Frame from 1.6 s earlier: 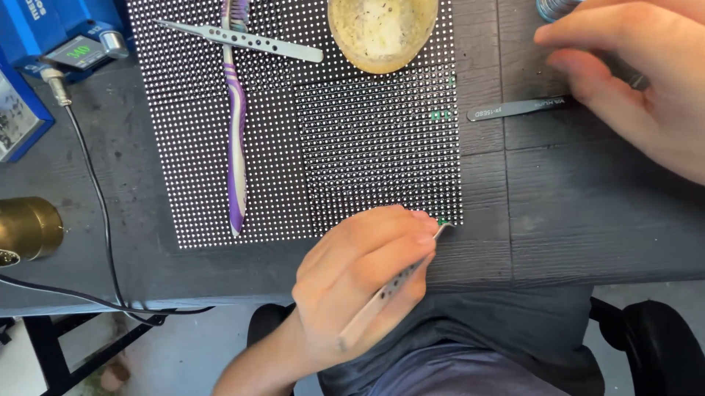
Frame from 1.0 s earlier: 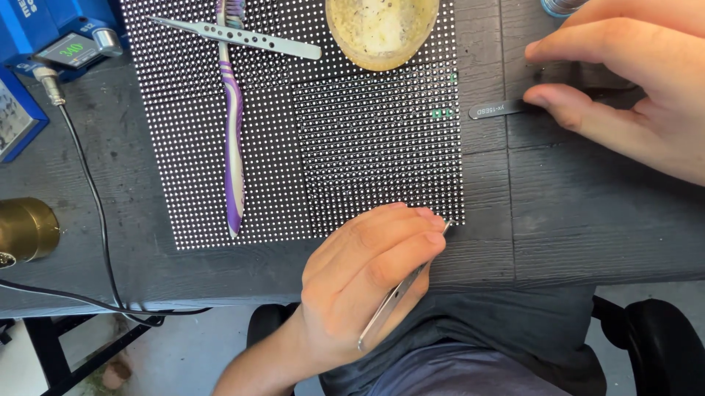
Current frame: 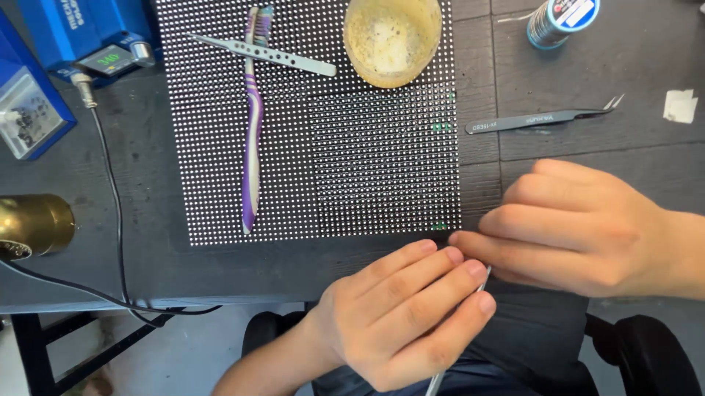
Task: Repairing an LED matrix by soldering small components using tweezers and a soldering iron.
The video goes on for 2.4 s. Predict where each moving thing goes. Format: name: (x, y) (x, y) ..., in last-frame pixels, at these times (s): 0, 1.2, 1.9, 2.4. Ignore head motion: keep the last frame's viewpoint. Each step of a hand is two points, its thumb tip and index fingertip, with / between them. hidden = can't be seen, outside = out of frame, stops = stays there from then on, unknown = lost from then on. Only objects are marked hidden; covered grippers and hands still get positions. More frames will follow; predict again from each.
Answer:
straight silver perforated tweezers: (266, 54) (266, 54) (266, 54) (313, 76)
left hand: (473, 306)/(483, 302) (232, 208)/(183, 167) (192, 104)/(211, 59) (287, 111)/(281, 114)
right hand: (484, 260)/(465, 230) (525, 114)/(533, 76) (517, 135)/(517, 111) (551, 122)/(548, 113)

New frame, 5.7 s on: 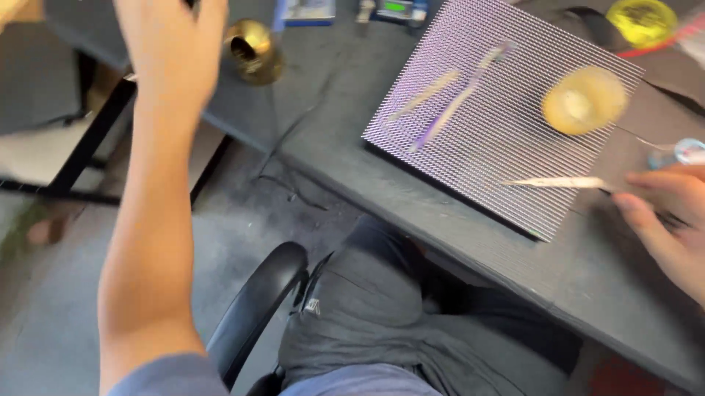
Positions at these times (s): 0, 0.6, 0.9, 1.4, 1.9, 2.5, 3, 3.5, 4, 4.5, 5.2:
small copper wire spool: hidden (588, 210) (574, 197) (570, 197) (575, 197) (571, 200) (566, 206) (570, 207) (567, 211) (564, 208) (560, 211)
right hand: (624, 202)/(632, 179) (560, 221)/(576, 186) (574, 211)/(590, 190) (566, 211)/(579, 190) (563, 217)/(582, 193) (559, 214)/(578, 198) (558, 219)/(575, 198) (565, 221)/(566, 197) (563, 226)/(576, 205) (564, 225)/(563, 215) (571, 208)/(554, 208)

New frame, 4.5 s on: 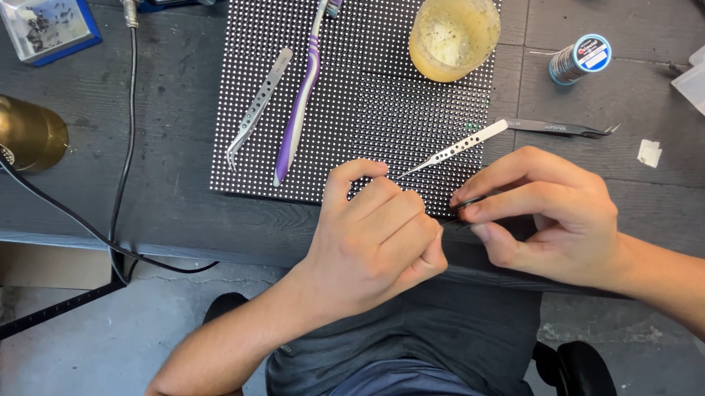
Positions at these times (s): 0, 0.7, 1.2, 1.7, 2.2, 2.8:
small copper wire spool: (467, 210) (466, 207) (468, 196) (470, 195) (469, 189) (472, 196)
left hand: (427, 217)/(418, 239) (420, 209)/(412, 224) (435, 201)/(425, 212) (429, 198)/(419, 205) (428, 199)/(419, 206) (435, 218)/(447, 230)
right hand: (475, 223)/(469, 211) (477, 195)/(460, 194) (467, 190)/(448, 173) (460, 211)/(478, 182) (479, 213)/(491, 187) (598, 82)/(593, 57)

